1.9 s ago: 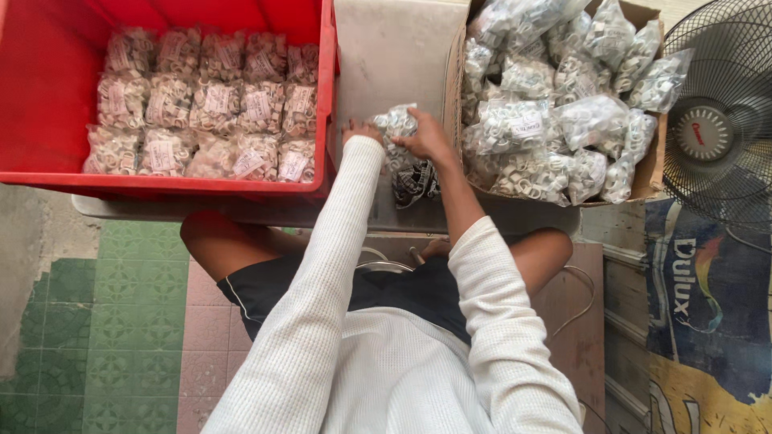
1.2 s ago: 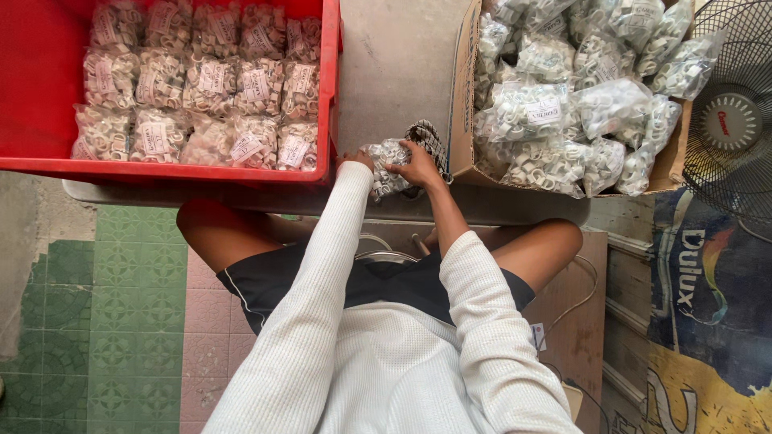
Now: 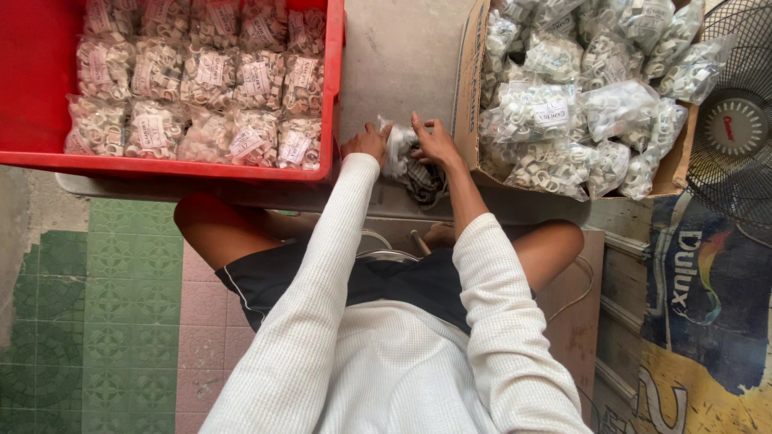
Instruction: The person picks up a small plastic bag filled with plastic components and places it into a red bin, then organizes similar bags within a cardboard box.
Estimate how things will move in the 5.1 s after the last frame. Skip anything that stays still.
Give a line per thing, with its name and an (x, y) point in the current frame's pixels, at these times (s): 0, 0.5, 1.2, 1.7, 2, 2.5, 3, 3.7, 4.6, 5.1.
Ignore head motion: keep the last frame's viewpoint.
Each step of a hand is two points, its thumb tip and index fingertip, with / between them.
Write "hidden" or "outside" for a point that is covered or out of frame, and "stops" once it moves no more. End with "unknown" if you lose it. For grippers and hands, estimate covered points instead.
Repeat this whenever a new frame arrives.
small clear bag of white plastic clips: (397, 149) (394, 139) (388, 165) (385, 164) (379, 158) (386, 163) stops
dark checkered cloth rag: (423, 180) (414, 166) (425, 163) (395, 140) (391, 150) (406, 150) (408, 182) (414, 174) (407, 159) (408, 161)
left hand: (390, 125)/(371, 133) (392, 175)/(391, 135) (379, 156)/(380, 157) (374, 165)/(376, 155) (378, 157)/(384, 147) (380, 167)/(387, 148) (380, 174)/(389, 149) (387, 148)/(370, 143) (386, 149)/(379, 148) (378, 150)/(383, 137)
right hand: (409, 113)/(424, 125) (426, 180)/(412, 150) (405, 149)/(401, 137) (390, 166)/(389, 149) (396, 157)/(399, 140) (417, 157)/(418, 142) (396, 187)/(396, 181) (416, 171)/(409, 157) (397, 186)/(391, 171) (398, 171)/(400, 143)

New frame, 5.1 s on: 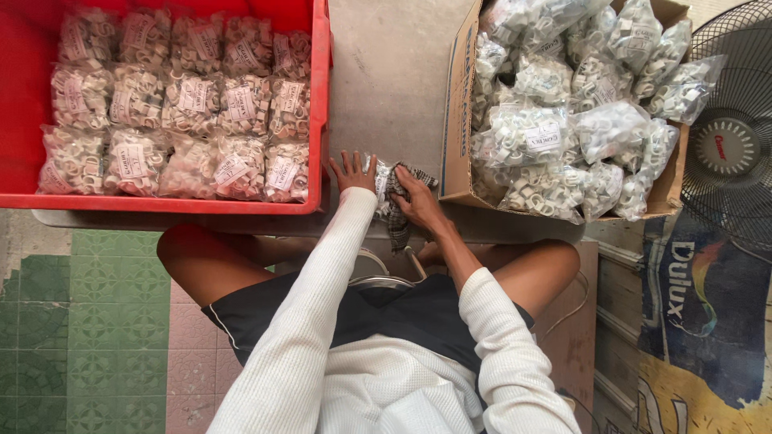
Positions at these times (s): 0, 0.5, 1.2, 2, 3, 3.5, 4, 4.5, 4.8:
dark checkered cloth rag: (402, 201) (405, 190) (402, 200) (401, 195) (407, 206) (403, 210) (406, 184) stops
right hand: (392, 194)/(393, 166) (391, 196)/(373, 180) (394, 200)/(385, 174) (384, 225)/(367, 210) (423, 187)/(418, 177) (412, 194)/(407, 178) (402, 162)/(396, 154) (392, 203)/(381, 181) (387, 220)/(372, 202)

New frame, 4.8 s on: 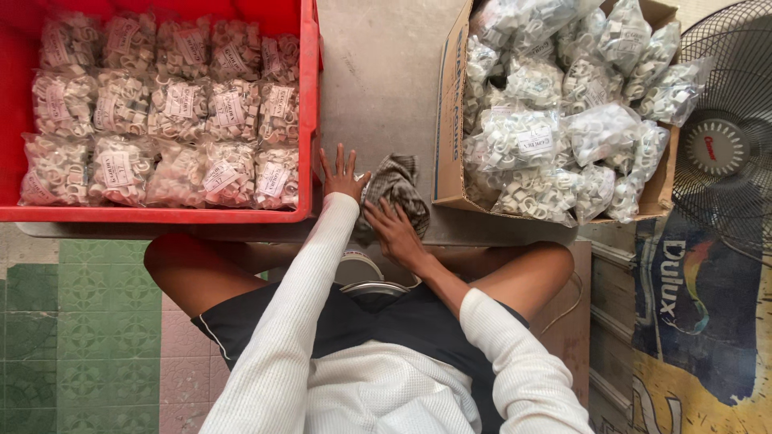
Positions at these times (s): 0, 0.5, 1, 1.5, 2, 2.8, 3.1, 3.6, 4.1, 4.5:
small clear bag of white plastic clips: hidden hidden (375, 206) (364, 194) (368, 197) (370, 200) (370, 200) (368, 200) (368, 196) (368, 193)
left hand: (361, 179)/(367, 170) (365, 178)/(362, 165) (368, 185)/(372, 176) (362, 198)/(346, 174) (359, 189)/(364, 178) (366, 184)/(364, 178) stops
right hand: (376, 226)/(361, 209) (378, 232)/(361, 216) (392, 212)/(384, 202) (406, 201)/(403, 192) (376, 217)/(377, 208) (372, 232)/(373, 220) (380, 208)/(381, 195) (381, 224)/(372, 221) (375, 222)/(372, 214) (374, 222)/(367, 214)

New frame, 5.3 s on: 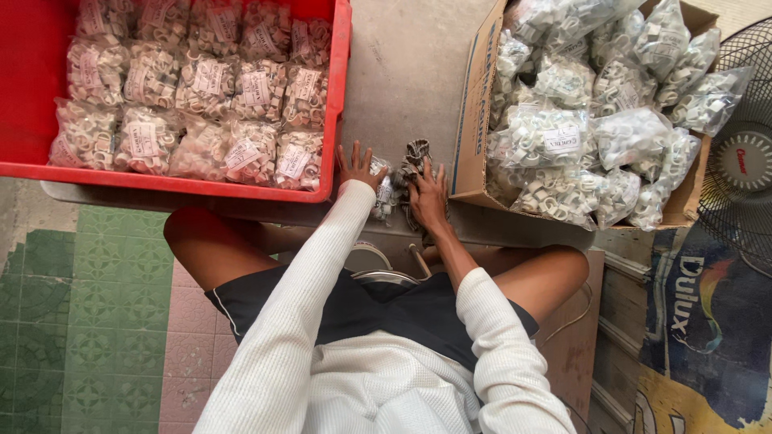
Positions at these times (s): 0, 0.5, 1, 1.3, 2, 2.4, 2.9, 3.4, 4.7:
dark checkered cloth rag: (411, 178) (405, 202) (419, 183) (403, 183) (407, 197) (404, 194) (406, 186) (395, 198) (412, 199)
right hand: (410, 181)/(409, 162) (419, 215)/(408, 180) (435, 186)/(426, 161) (413, 196)/(399, 176) (403, 214)/(388, 193) (409, 218)/(387, 193) (406, 199)/(402, 174) (391, 224)/(380, 202) (404, 201)/(400, 195)

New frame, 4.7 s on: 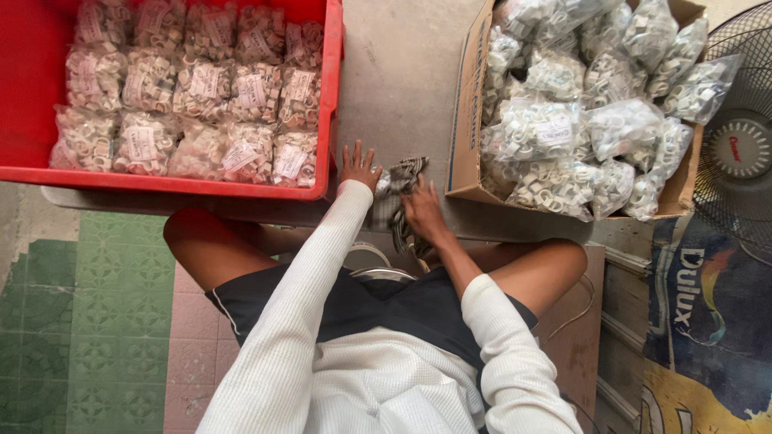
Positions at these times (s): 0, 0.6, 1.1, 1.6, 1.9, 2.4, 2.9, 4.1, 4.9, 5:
small clear bag of white plastic clips: (382, 184) (379, 189) (383, 183) (374, 180) (374, 175) (388, 177) (392, 182) (385, 176) (374, 176) (372, 167)
dark checkered cloth rag: (408, 197) (412, 196) (402, 215) (389, 201) (388, 199) (403, 198) (409, 213) (413, 193) (391, 181) (389, 180)
left hand: (371, 173)/(379, 165) (374, 175)/(381, 166) (374, 175)/(378, 167) (372, 174)/(375, 167) (374, 176)/(378, 169) (385, 202)/(380, 162) (392, 193)/(380, 181) (378, 174)/(380, 163) (374, 179)/(380, 163) (372, 177)/(380, 162)
right hand: (400, 199)/(396, 193) (425, 178)/(424, 174) (383, 227)/(363, 217) (399, 208)/(385, 186) (388, 220)/(369, 204) (415, 178)/(410, 179) (421, 191)/(419, 197) (435, 163)/(429, 144) (385, 205)/(378, 181) (391, 193)/(383, 175)

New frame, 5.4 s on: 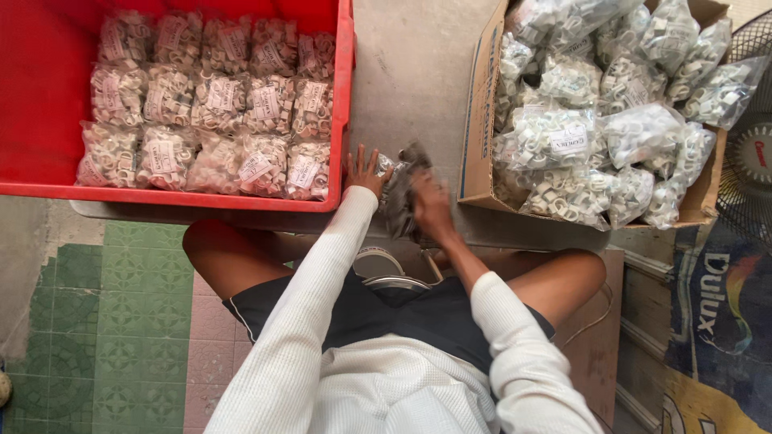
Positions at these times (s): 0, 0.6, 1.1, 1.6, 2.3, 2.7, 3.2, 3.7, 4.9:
small clear bag of white plastic clips: (385, 172) (395, 178) (386, 174) (387, 175) (386, 174) (395, 188) (386, 176) (385, 179) (399, 205)
dark checkered cloth rag: (407, 189) (408, 196) (402, 196) (404, 201) (406, 196) (428, 168) (410, 179) (409, 179) (425, 197)
right hand: (416, 196)/(409, 175) (409, 211)/(404, 191) (401, 231)/(387, 215) (402, 215)/(389, 198) (407, 189)/(403, 179) (454, 130)/(449, 118) (423, 197)/(414, 191) (419, 185)/(414, 155) (430, 187)/(431, 175)

